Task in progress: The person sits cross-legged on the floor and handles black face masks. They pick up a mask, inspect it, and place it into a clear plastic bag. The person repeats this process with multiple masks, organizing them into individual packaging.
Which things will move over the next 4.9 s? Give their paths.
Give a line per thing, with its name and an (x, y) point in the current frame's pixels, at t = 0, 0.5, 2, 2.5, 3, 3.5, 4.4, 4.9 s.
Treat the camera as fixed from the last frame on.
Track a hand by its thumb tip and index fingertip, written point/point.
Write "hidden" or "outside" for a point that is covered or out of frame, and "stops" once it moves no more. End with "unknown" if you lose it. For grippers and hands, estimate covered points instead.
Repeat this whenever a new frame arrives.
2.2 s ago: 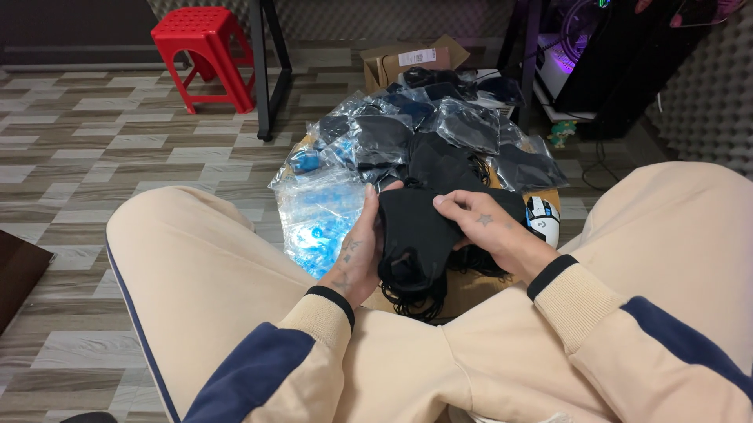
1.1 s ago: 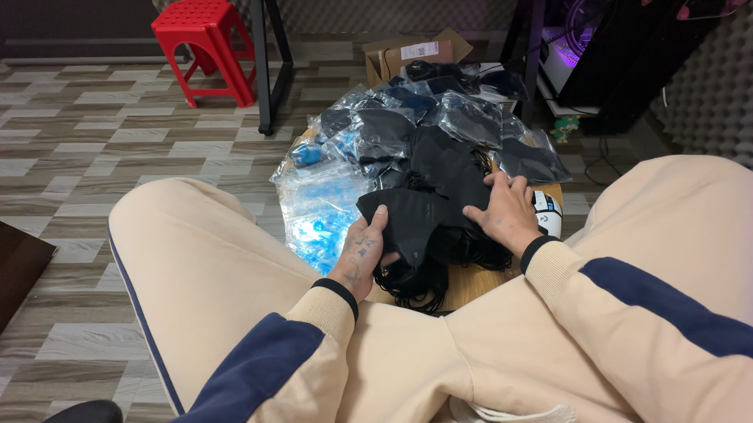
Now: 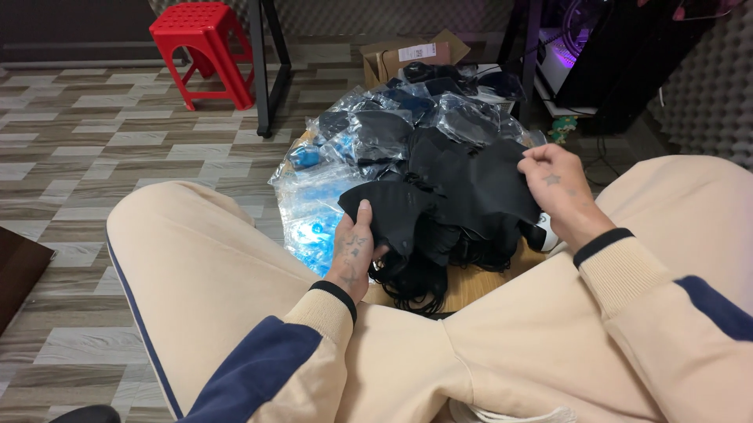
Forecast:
stack of black face masks: (388, 214) (397, 213) (416, 234) (414, 229) (411, 229) (412, 228) (396, 217) (397, 216)
black face mask: (500, 188) (431, 234) hidden hidden hidden hidden hidden hidden
black face mask: hidden hidden hidden hidden (460, 182) (465, 191) (470, 211) (423, 233)
left hand: (368, 199)/(362, 210) (403, 200)/(402, 208) (379, 181)/(410, 178) (400, 204)/(401, 219) (393, 207)/(398, 219) (394, 207)/(397, 218) (379, 199)/(377, 211) (410, 199)/(410, 209)
right hand: (522, 163)/(522, 157) (431, 204)/(432, 197) (435, 195)/(432, 215) (446, 192)/(450, 204) (472, 210)/(492, 190) (485, 197)/(498, 185) (474, 197)/(471, 189) (430, 206)/(432, 196)

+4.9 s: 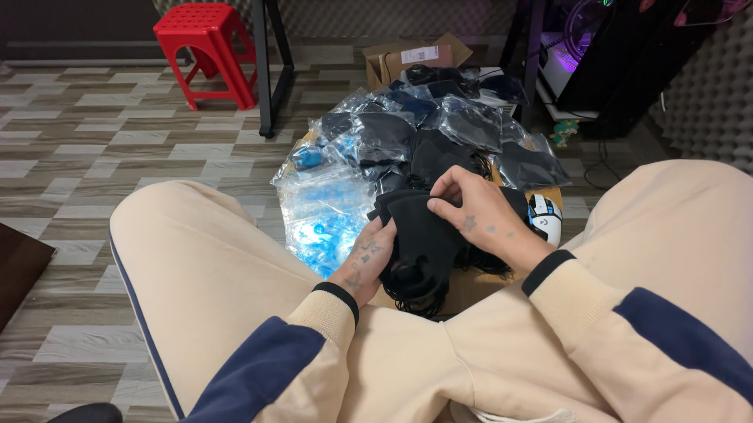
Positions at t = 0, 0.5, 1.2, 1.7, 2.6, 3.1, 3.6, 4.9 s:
stack of black face masks: (398, 217) (414, 235) (417, 233) (419, 231) (412, 226) (398, 220) (396, 208) (417, 235)
black face mask: hidden hidden hidden hidden (463, 189) (485, 191) (432, 241) hidden
left hand: (411, 200)/(411, 210) (405, 195)/(406, 212) (381, 185)/(407, 179) (408, 206)/(402, 216) (394, 205)/(383, 218) (375, 203)/(368, 216) (393, 197)/(385, 206) (375, 185)/(408, 183)
right hand: (431, 208)/(433, 198) (436, 202)/(440, 194) (435, 198)/(432, 211) (441, 193)/(443, 203) (478, 209)/(503, 187) (510, 173)/(512, 166) (439, 208)/(431, 205) (440, 195)/(436, 213)

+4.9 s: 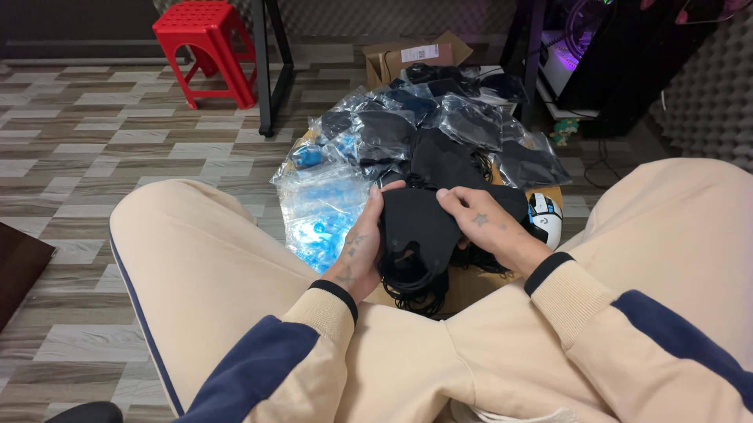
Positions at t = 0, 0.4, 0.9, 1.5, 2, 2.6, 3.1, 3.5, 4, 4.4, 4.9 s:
stack of black face masks: (416, 233) (418, 234) (418, 228) (413, 229) (413, 229) (395, 215) (406, 230) (414, 232) (419, 228) (427, 231) (445, 212)
black face mask: hidden hidden hidden (460, 178) (465, 180) (488, 169) (419, 224) (420, 226) hidden hidden hidden
left hand: (375, 183)/(408, 181) (379, 185)/(414, 184) (403, 206)/(401, 218) (399, 207)/(391, 214) (398, 207)/(388, 215) (378, 201)/(372, 210) (402, 191)/(396, 202) (391, 172)/(403, 202) (374, 178)/(403, 171) (399, 181)/(415, 185) (392, 188)/(390, 193)
right hand: (439, 193)/(436, 211) (441, 194)/(436, 215) (463, 179)/(457, 197) (472, 209)/(498, 191) (489, 194)/(498, 193) (519, 162)/(515, 158) (446, 203)/(451, 198) (449, 208)/(456, 203) (450, 201)/(442, 213) (448, 200)/(443, 208) (449, 201)/(452, 200)

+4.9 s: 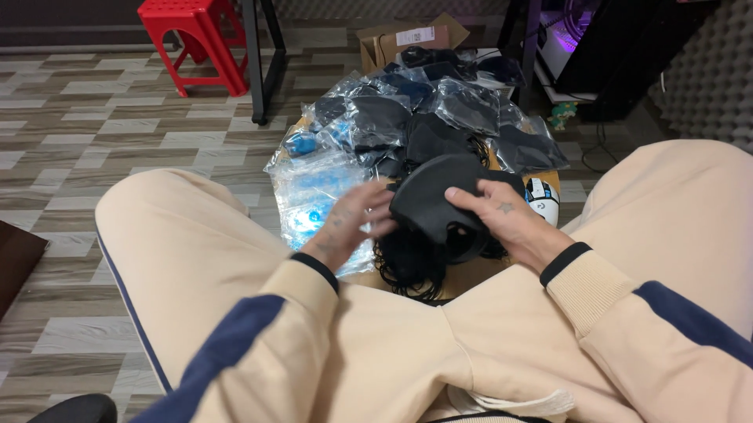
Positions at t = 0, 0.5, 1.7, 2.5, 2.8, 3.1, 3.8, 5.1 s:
stack of black face masks: (440, 202) (450, 199) (436, 203) (395, 166) (420, 138) (409, 171) (462, 222) (452, 148)
clear plastic bag: (320, 200) (320, 200) (327, 160) (334, 186) (365, 124) (360, 129) (386, 191) (416, 223)
left hand: (386, 178)/(385, 183) (317, 207)/(304, 205) (299, 131)/(295, 134) (296, 163)/(324, 211) (293, 149)/(330, 195) (322, 108)/(377, 168) (373, 173)/(371, 174) (430, 196)/(418, 182)
right hand: (444, 190)/(447, 189) (456, 186)/(460, 188) (443, 190)/(440, 195) (398, 154)/(398, 145) (428, 135)/(431, 108) (428, 173)/(410, 149) (458, 237)/(445, 226) (460, 148)/(452, 136)

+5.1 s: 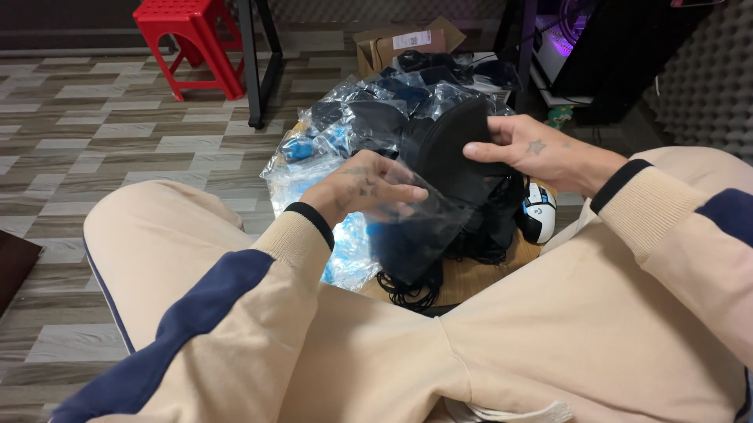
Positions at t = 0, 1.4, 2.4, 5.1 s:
stack of black face masks: (449, 150) (428, 193) (439, 157) hidden
clear plastic bag: (414, 226) (428, 193) (435, 151) hidden
left hand: (428, 198)/(415, 184) (414, 188)/(401, 185) (404, 143)/(412, 152) (401, 223)/(391, 225)
right hand: (458, 150)/(449, 138) (458, 202)/(459, 200) (451, 210)/(437, 214) unknown

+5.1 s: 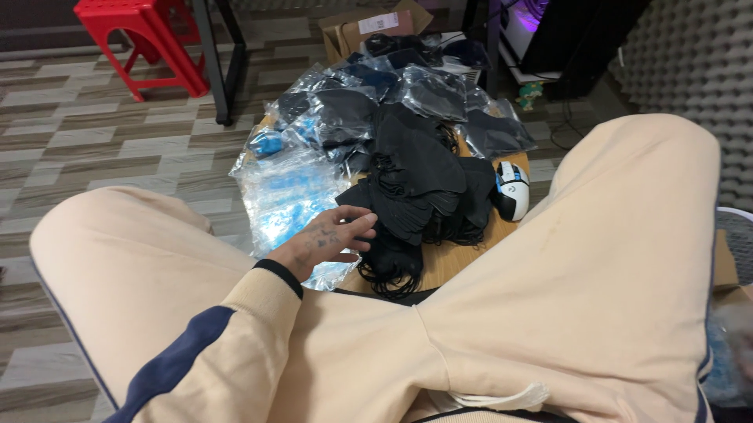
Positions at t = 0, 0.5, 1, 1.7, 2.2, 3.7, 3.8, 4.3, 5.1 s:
black face mask: (431, 165) (431, 165) (431, 165) (431, 165) (431, 158) (364, 213) stops
left hand: (377, 214)/(368, 216) (374, 220)/(366, 220) (359, 223)/(360, 225) (364, 229)/(365, 232) (364, 222)/(367, 222) (369, 194)/(356, 199) (371, 194)/(354, 199) (367, 199)/(356, 202) (366, 204)/(356, 205)

